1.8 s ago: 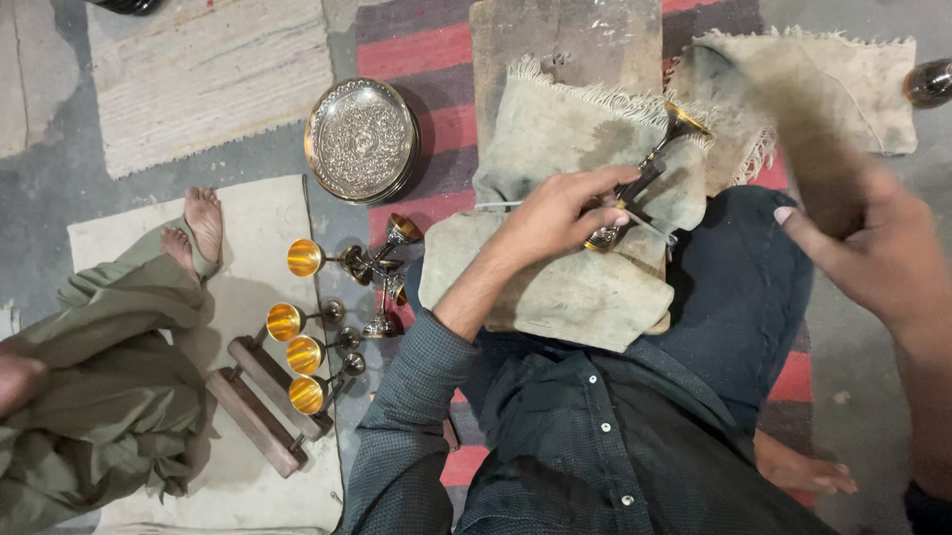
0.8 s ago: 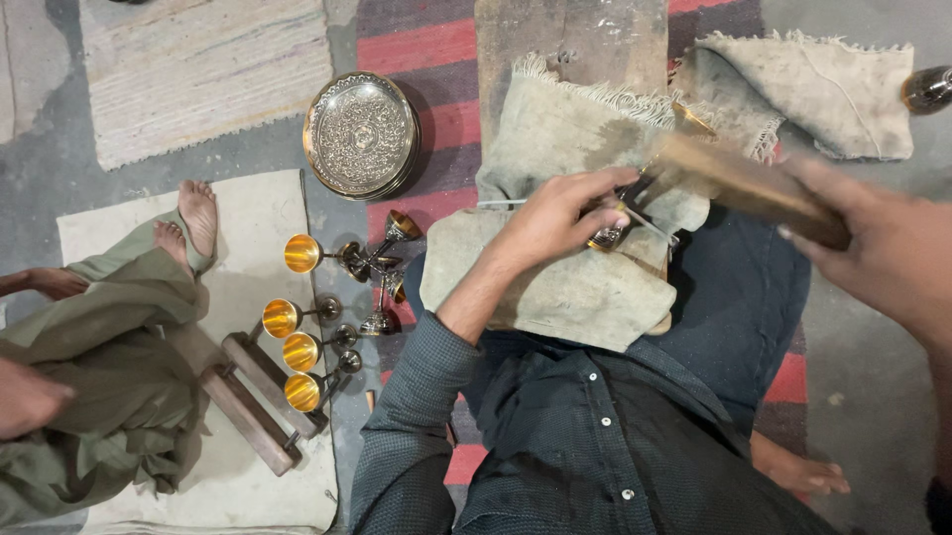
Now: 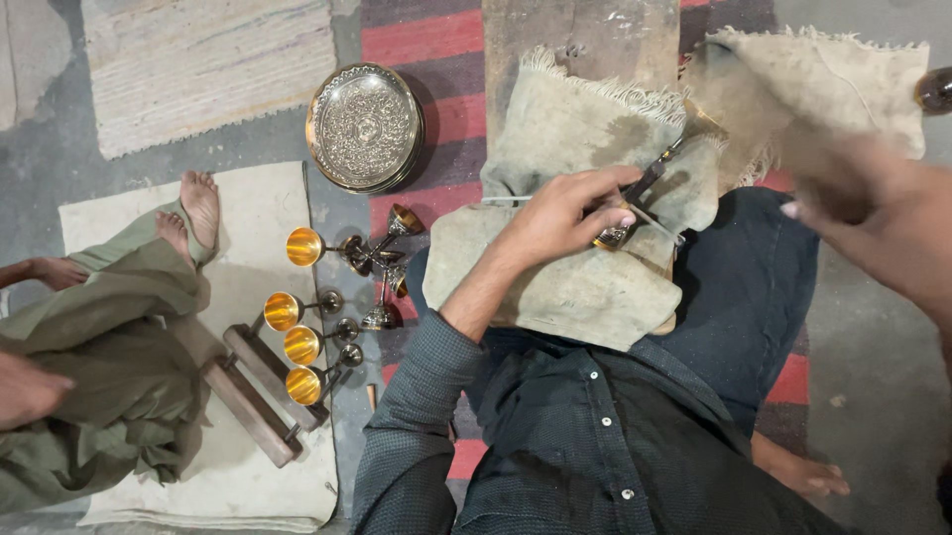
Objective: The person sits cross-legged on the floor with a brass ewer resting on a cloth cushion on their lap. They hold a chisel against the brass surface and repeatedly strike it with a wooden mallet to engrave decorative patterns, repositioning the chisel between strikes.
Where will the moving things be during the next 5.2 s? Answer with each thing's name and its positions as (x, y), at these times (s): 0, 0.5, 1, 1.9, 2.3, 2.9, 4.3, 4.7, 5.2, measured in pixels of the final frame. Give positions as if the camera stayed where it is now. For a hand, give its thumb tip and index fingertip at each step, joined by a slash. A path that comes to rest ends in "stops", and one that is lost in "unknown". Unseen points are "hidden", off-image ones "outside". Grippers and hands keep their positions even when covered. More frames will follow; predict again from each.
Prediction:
wooden mallet stick: (788, 141) (749, 173) (736, 180) (749, 183) (759, 184) (763, 182) (808, 171) (775, 192) (796, 233)
dark metal chisel: (641, 184) (640, 191) (638, 196) (645, 194) (652, 190) stops
left hand: (631, 219)/(637, 172) (635, 221)/(643, 173) (634, 224)/(643, 181) (632, 224)/(648, 177) (637, 224)/(654, 175) (637, 224)/(658, 181) (639, 222)/(667, 181) (637, 220)/(665, 183) (642, 226)/(660, 175)
right hand: (789, 208)/(820, 146) (809, 220)/(811, 164) (813, 240)/(814, 179) (795, 236)/(807, 180) (793, 234)/(823, 177) (793, 232)/(821, 184) (797, 221)/(842, 193) (826, 251)/(838, 199) (768, 300)/(832, 239)

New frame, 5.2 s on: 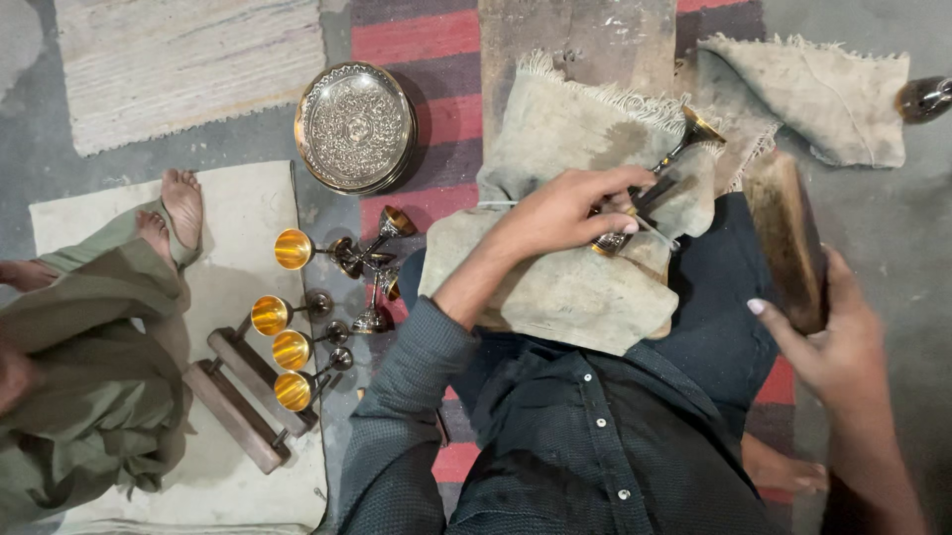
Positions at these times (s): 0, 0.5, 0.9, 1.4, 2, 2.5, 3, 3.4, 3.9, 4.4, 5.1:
wooden mallet stick: (784, 238) (752, 214) (749, 218) (769, 235) (836, 203) (743, 224) (854, 186) (771, 195) (860, 195) (801, 166) (792, 166)
right hand: (757, 303)/(819, 244) (763, 271)/(793, 222) (782, 284)/(809, 220) (740, 301)/(777, 262) (749, 260)/(790, 225) (756, 282)/(782, 238) (765, 235)/(813, 205) (747, 239)/(782, 215) (779, 216)/(819, 185) (742, 217)/(790, 178) (752, 214)/(793, 191)

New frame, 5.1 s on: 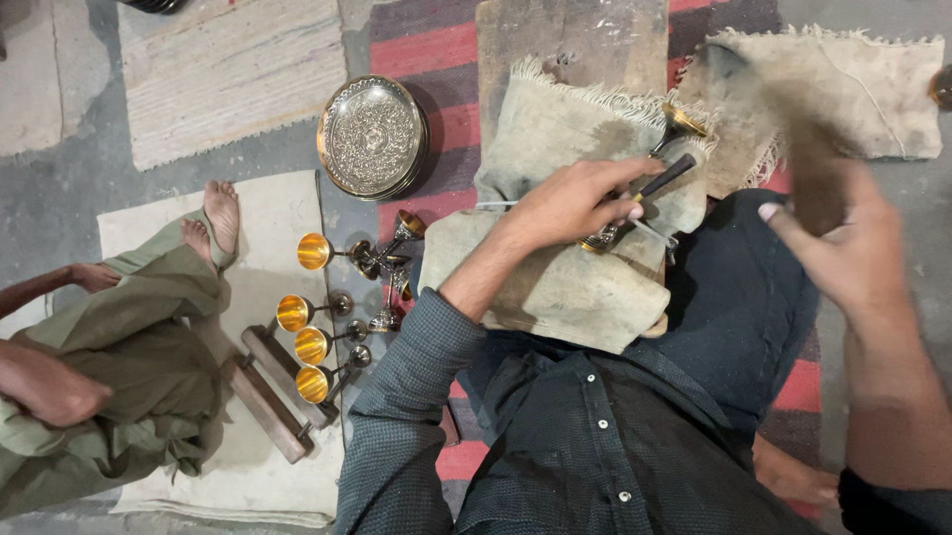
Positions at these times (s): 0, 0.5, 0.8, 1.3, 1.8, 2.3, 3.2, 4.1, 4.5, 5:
wooden mallet stick: (811, 160) (757, 185) (755, 182) (737, 74) (750, 140) (880, 142) (872, 161) (911, 239) (754, 194) (786, 203)
dark metal chisel: (662, 180) (664, 180) (641, 173) (562, 183) (663, 177) (670, 177) (671, 173) (653, 191) (646, 188) (655, 192)
left hand: (644, 214)/(662, 164) (644, 214)/(666, 164) (630, 204)/(648, 156) (567, 221)/(568, 169) (648, 214)/(668, 163) (646, 212)/(673, 166) (645, 208)/(673, 164) (639, 222)/(652, 177) stops
right hand: (769, 211)/(813, 186) (763, 233)/(790, 197) (778, 240)/(811, 190) (694, 131)/(738, 103) (745, 210)/(789, 182) (781, 216)/(817, 203) (774, 228)/(811, 208) (814, 250)/(853, 250) (801, 256)/(819, 201) (777, 247)/(818, 215)

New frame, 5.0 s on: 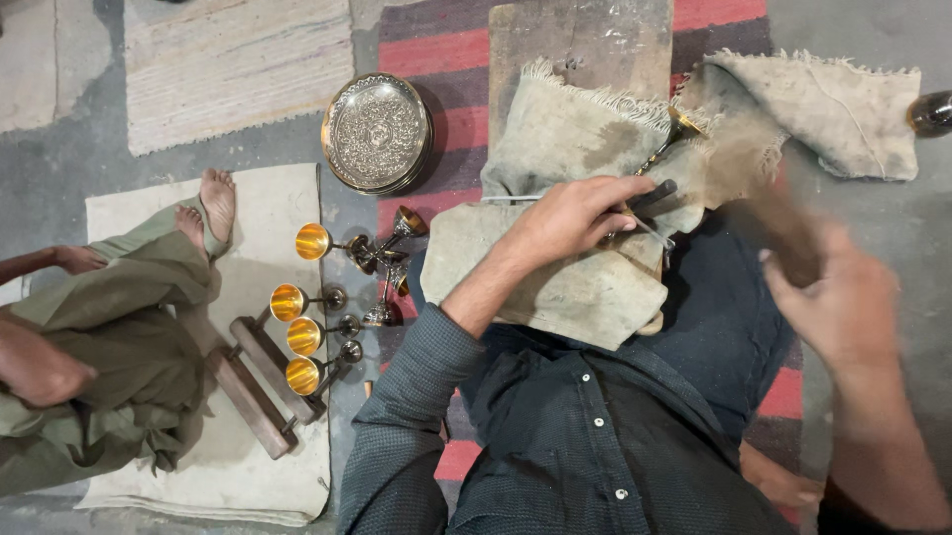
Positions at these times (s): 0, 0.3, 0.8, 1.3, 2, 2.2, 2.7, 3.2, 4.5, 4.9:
wooden mallet stick: (773, 215) (768, 217) (732, 221) (753, 220) (826, 233) (817, 231) (773, 240) (800, 256) (774, 244) (763, 235)
dark metal chisel: (652, 198) (646, 204) (644, 209) (653, 209) (659, 211) (660, 212) (665, 217) (671, 220) (663, 208) (660, 211)
left hand: (635, 227)/(651, 184) (626, 234)/(648, 187) (633, 235)/(656, 191) (629, 236)/(655, 193) (632, 235)/(663, 197) (630, 235)/(667, 196) (631, 236)/(672, 201) (633, 237)/(678, 205) (642, 236)/(669, 192) (638, 236)/(664, 194)
right hand: (764, 257)/(804, 227) (785, 266)/(820, 231) (759, 269)/(779, 223) (753, 262)/(785, 233) (762, 255)/(796, 233) (764, 257)/(801, 252) (768, 282)/(798, 260) (764, 293)/(805, 271) (759, 311)/(814, 264) (782, 288)/(806, 249)

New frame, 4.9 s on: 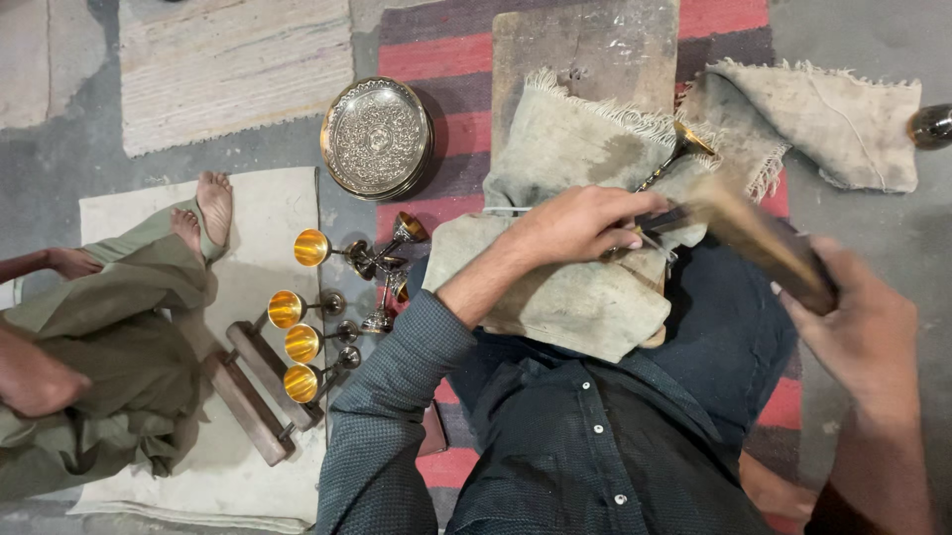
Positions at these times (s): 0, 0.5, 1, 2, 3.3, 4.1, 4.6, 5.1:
wooden mallet stick: (763, 245) (832, 245) (872, 255) (897, 202) (882, 176) (766, 200) (782, 123) (639, 88)
dark metal chisel: (662, 221) (662, 216) (665, 216) (643, 203) (643, 201) (647, 202) (571, 188) (583, 214)
left hand: (639, 246)/(666, 204) (637, 243)/(665, 200) (641, 241)/(670, 197) (626, 235)/(645, 188) (630, 231)/(652, 184) (629, 230)/(651, 190) (573, 221)/(583, 180) (584, 254)/(584, 205)
right hand: (782, 299)/(806, 260) (759, 277)/(797, 264) (782, 277)/(831, 250) (808, 239)/(843, 225) (798, 208)/(851, 156) (809, 260)/(824, 196) (736, 191)/(774, 152) (686, 162)/(716, 94)

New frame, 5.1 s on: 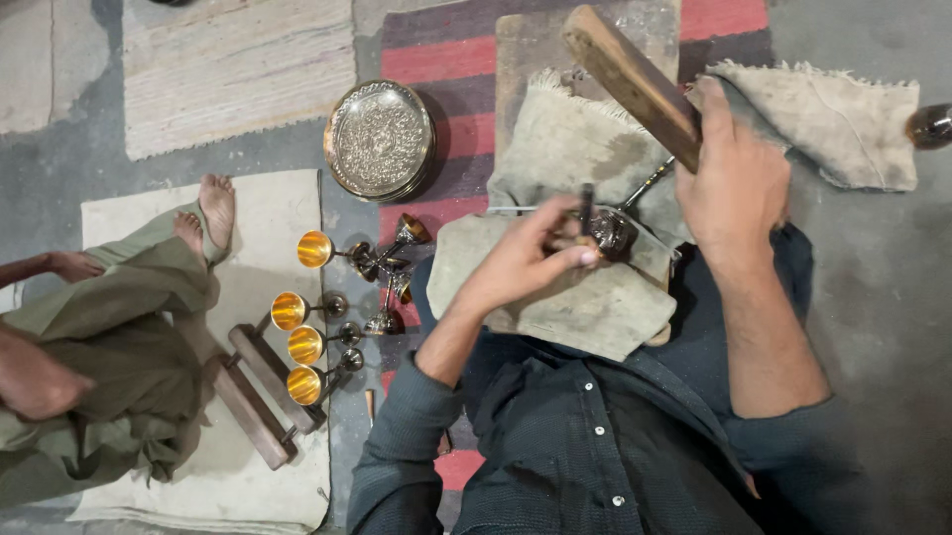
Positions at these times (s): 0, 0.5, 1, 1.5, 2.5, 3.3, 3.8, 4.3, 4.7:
wooden mallet stick: (640, 89) (795, 261) (824, 262) (753, 250) (793, 258) (751, 265) (767, 264) (785, 271) (761, 272)
dark metal chisel: (586, 214) (664, 224) (661, 223) (665, 222) (672, 226) (674, 231) (679, 231) stops
left hand: (587, 254)/(587, 205) (635, 255)/(666, 215) (638, 249)/(667, 207) (638, 247)/(672, 208) (646, 249)/(682, 215) (648, 252)/(690, 218) (644, 248)/(685, 222) (645, 247)/(695, 223) (646, 247)/(697, 225)
right hand: (687, 163)/(717, 94) (744, 317)/(768, 282) (757, 291)/(796, 265) (759, 287)/(798, 262) (756, 297)/(793, 275) (749, 301)/(782, 280) (756, 297)/(792, 279) (759, 301)/(795, 292) (764, 305)/(798, 284)

